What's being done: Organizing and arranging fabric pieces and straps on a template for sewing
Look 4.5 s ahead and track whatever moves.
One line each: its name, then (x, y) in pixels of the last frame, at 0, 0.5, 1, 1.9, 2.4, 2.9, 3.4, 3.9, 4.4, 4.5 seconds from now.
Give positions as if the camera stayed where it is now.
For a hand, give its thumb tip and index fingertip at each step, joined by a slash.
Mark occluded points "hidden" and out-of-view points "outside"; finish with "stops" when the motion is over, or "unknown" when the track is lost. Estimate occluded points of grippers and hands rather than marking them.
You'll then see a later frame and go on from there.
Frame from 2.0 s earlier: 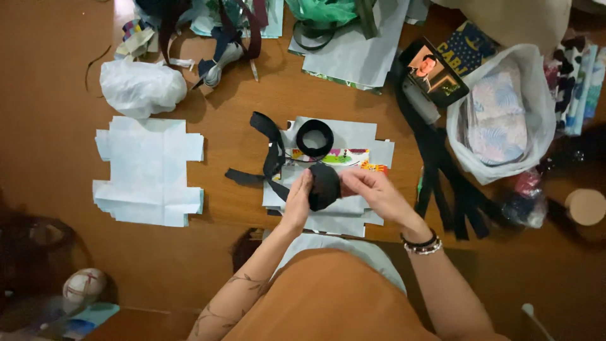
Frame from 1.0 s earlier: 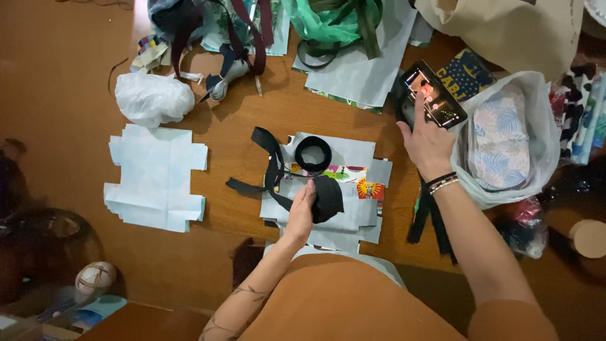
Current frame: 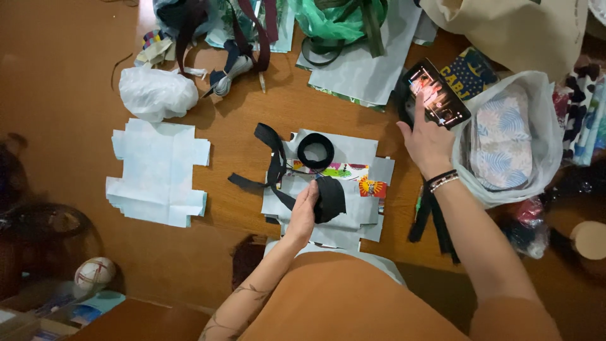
left hand: (318, 180)/(326, 177) (315, 181)/(322, 181) (318, 181)/(320, 181) (317, 180)/(322, 178) (316, 181)/(322, 180) (311, 182)/(314, 181) (315, 187)/(320, 184) (331, 198)/(324, 201) stops
right hand: (398, 123)/(421, 95) (394, 124)/(417, 96) (391, 125)/(417, 98) (395, 124)/(421, 93) (395, 123)/(421, 94) (360, 144)/(366, 151) (334, 189)/(323, 195) (398, 135)/(418, 105) (404, 120)/(425, 91) (402, 122)/(423, 93)

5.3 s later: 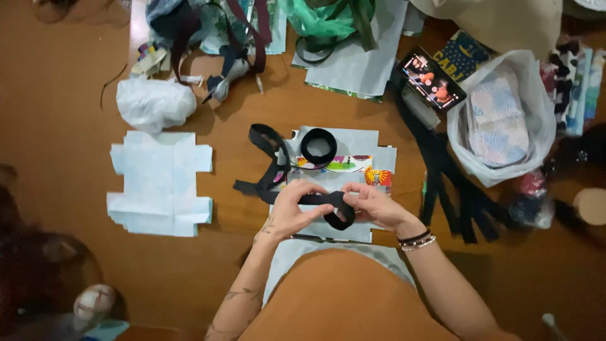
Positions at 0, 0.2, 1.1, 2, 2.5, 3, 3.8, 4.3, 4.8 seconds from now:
black webbing strap wound into a coil: (339, 208) (328, 205) (294, 207) (258, 240) (269, 245) (292, 242) (280, 210) (277, 217) (261, 226)
left hand: (332, 207)/(326, 192) (321, 214)/(314, 206) (285, 232)/(283, 222) (261, 187)/(266, 206) (271, 212)/(268, 213) (255, 162)/(259, 171) (237, 236)/(254, 253) (242, 150)/(251, 141) (254, 199)/(281, 189)
right hand: (343, 196)/(341, 197) (335, 189)/(337, 191) (283, 205)/(279, 202) (259, 241)/(243, 236) (264, 236)/(257, 228) (291, 231)/(278, 233) (290, 208)/(282, 207) (269, 232)/(252, 220) (260, 232)/(248, 206)

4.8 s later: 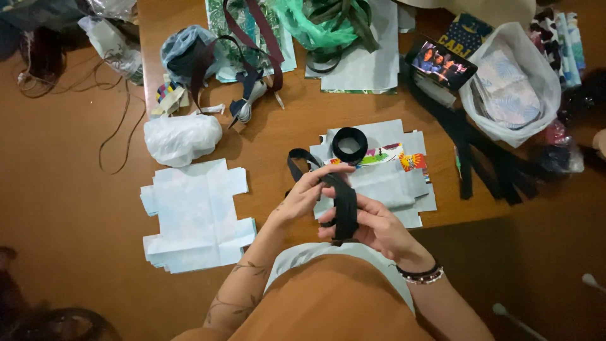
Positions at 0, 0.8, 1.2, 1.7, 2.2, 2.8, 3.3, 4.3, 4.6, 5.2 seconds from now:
black webbing strap wound into a coil: (345, 208) (357, 190) (359, 186) (355, 179) (350, 166) (353, 160) (351, 172) (396, 160) (408, 159) (381, 173)
left hand: (328, 185)/(354, 170) (313, 207)/(339, 202) (257, 125)/(277, 113) (350, 175)/(368, 160) (343, 154)/(353, 146) (346, 148)/(355, 143) (351, 153)/(361, 145) (359, 215)/(358, 228) (340, 192)/(344, 172) (339, 224)/(362, 230)
right hand: (349, 211)/(328, 192) (348, 210)/(355, 211) (359, 196)/(346, 195) (349, 178)/(347, 191) (412, 84)/(424, 57) (410, 79)/(425, 52) (351, 165)/(348, 178) (408, 160)/(393, 143) (433, 158)/(416, 138) (389, 167)/(372, 152)

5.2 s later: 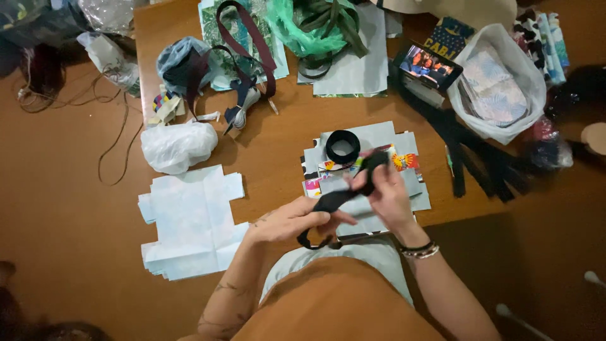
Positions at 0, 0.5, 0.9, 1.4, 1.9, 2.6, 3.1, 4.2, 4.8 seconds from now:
black webbing strap wound into a coil: (372, 170) (397, 166) (411, 155) (340, 190) (336, 203) (370, 153) (377, 156) (336, 195) (337, 197)
left hand: (332, 220)/(355, 225) (318, 208)/(314, 223) (321, 210)/(326, 218) (292, 164)/(325, 170) (328, 187)/(347, 179) (351, 229)/(340, 235) (341, 234)/(351, 245) (303, 169)/(344, 179) (336, 189)/(337, 202)
right hand: (380, 165)/(363, 151) (408, 155)/(393, 149) (430, 141)/(423, 131) (328, 206)/(336, 199) (341, 205)/(328, 214) (372, 155)/(363, 133) (386, 145)/(377, 133) (341, 191)/(327, 202) (343, 194)/(330, 195)

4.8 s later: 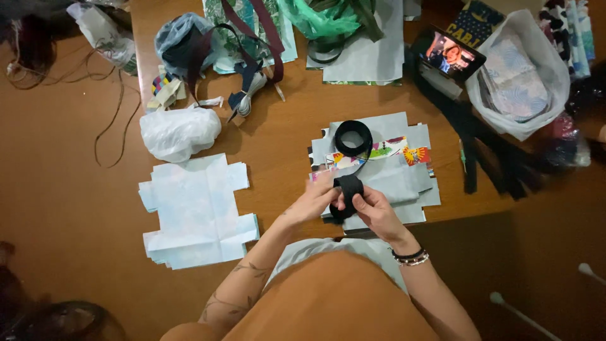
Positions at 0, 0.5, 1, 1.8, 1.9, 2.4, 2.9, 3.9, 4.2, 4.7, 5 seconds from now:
black webbing strap wound into a coil: (347, 195) (330, 190) (322, 189) (302, 182) (308, 178) (313, 176) (317, 176) (385, 165) (374, 152) (382, 150) (382, 150)
left hand: (346, 187)/(346, 199) (319, 176)/(324, 173) (325, 174)/(313, 166) (309, 153)/(309, 169) (316, 150)/(315, 166) (322, 147)/(321, 161) (324, 146)/(327, 162) (361, 163)/(356, 140) (363, 168)/(360, 146) (364, 175)/(363, 156) (392, 200)/(394, 187)
right hand: (355, 193)/(341, 193) (339, 196)/(338, 193) (330, 197)/(330, 196) (421, 79)/(436, 48) (422, 77)/(435, 48) (422, 77)/(436, 48) (361, 130)/(361, 124) (385, 159)/(384, 156) (383, 147)/(375, 140) (456, 153)/(465, 137) (470, 143)/(492, 120)

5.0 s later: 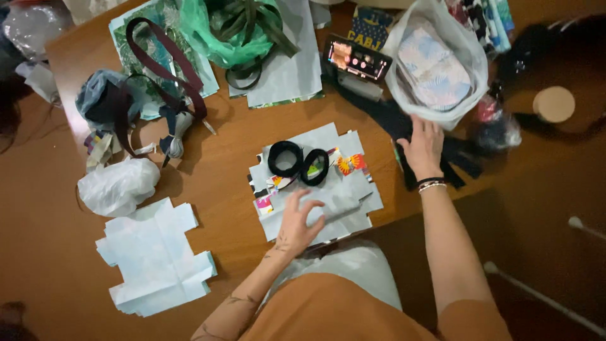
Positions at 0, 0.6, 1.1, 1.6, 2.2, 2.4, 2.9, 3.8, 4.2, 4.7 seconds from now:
short black zipper strip: (437, 166) (433, 144) (342, 194) (314, 193) stops
long loose black strap: (386, 116) (386, 116) (386, 116) (386, 116) (386, 116) (386, 116) (386, 116) (383, 151) (394, 177) (390, 162)
left hand: (323, 219)/(322, 206) (381, 210)/(380, 202) (333, 191)/(334, 184) (282, 207)/(282, 205) (321, 217)/(303, 200) (321, 217)/(304, 199) (336, 213)/(327, 198) (382, 150)/(379, 153) (382, 167)/(379, 168) (388, 147)/(386, 151)
right hand: (399, 142)/(413, 117) (412, 151)/(420, 135) (344, 202)/(335, 191) (336, 195)/(330, 188) (345, 183)/(342, 172) (354, 175)/(353, 164) (418, 139)/(425, 124) (404, 163)/(404, 145) (429, 147)/(428, 136) (408, 171)/(405, 166)

